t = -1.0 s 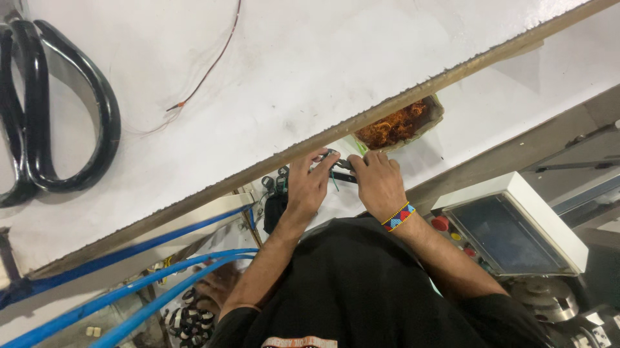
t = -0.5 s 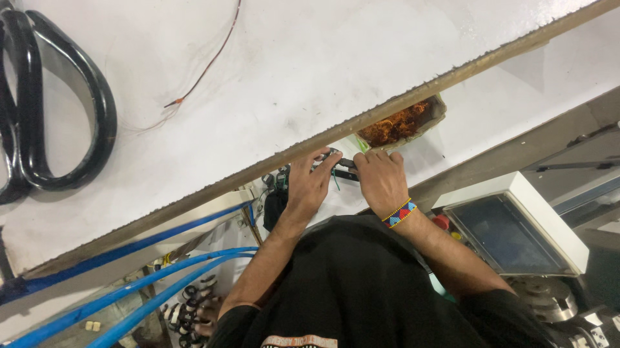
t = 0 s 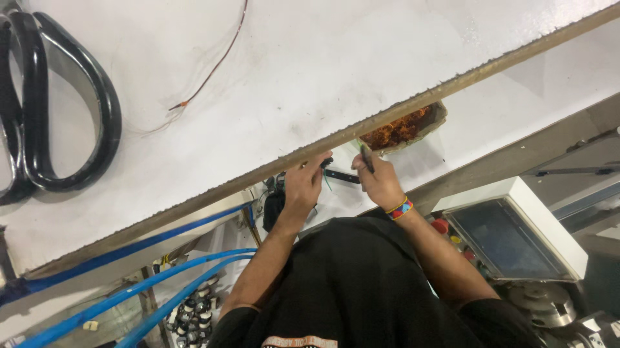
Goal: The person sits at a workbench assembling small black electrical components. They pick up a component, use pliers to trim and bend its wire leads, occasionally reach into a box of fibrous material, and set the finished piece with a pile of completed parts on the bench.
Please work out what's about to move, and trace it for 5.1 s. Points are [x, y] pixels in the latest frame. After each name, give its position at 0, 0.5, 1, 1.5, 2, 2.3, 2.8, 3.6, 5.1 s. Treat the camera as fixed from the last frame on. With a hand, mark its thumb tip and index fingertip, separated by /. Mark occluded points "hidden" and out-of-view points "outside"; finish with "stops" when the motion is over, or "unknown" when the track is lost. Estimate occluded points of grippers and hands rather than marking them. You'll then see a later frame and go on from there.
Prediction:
small black pliers: [367, 159] [378, 156] [361, 186] [358, 193] [361, 186] [356, 174] [363, 172] [354, 171] [357, 180]
small black component with wire leads: hidden hidden hidden hidden [316, 168] [331, 170] [344, 170] [337, 167] hidden
flat black bar tool: [343, 176] [343, 176] [343, 176] [343, 176] [351, 179] [387, 175] [374, 178] [354, 182] [354, 182]
left hand: [320, 168]/[328, 153] [259, 148]/[259, 138] [270, 156]/[271, 150] [275, 149]/[273, 144] [322, 175]/[319, 161] [342, 174]/[338, 167] [343, 185]/[342, 160] [330, 173]/[337, 159] [271, 147]/[267, 139]
right hand: [358, 163]/[358, 162] [374, 160]/[373, 160] [357, 191]/[357, 188] [353, 196]/[354, 194] [357, 191]/[355, 191] [345, 184]/[347, 161] [348, 179]/[351, 159] [369, 178]/[357, 162] [359, 189]/[358, 180]

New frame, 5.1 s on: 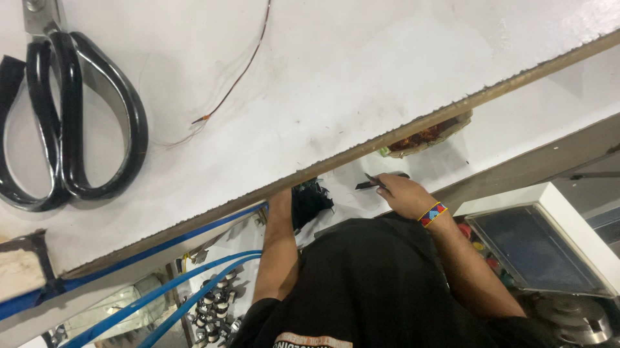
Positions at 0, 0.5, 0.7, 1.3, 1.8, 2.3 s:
small black component with wire leads: hidden [330, 165] [345, 163] [356, 171] stops
left hand: [289, 146]/[286, 138] [336, 162]/[332, 154] [354, 168]/[348, 154] [352, 177]/[359, 161] [354, 179]/[366, 168] [352, 179]/[363, 165]

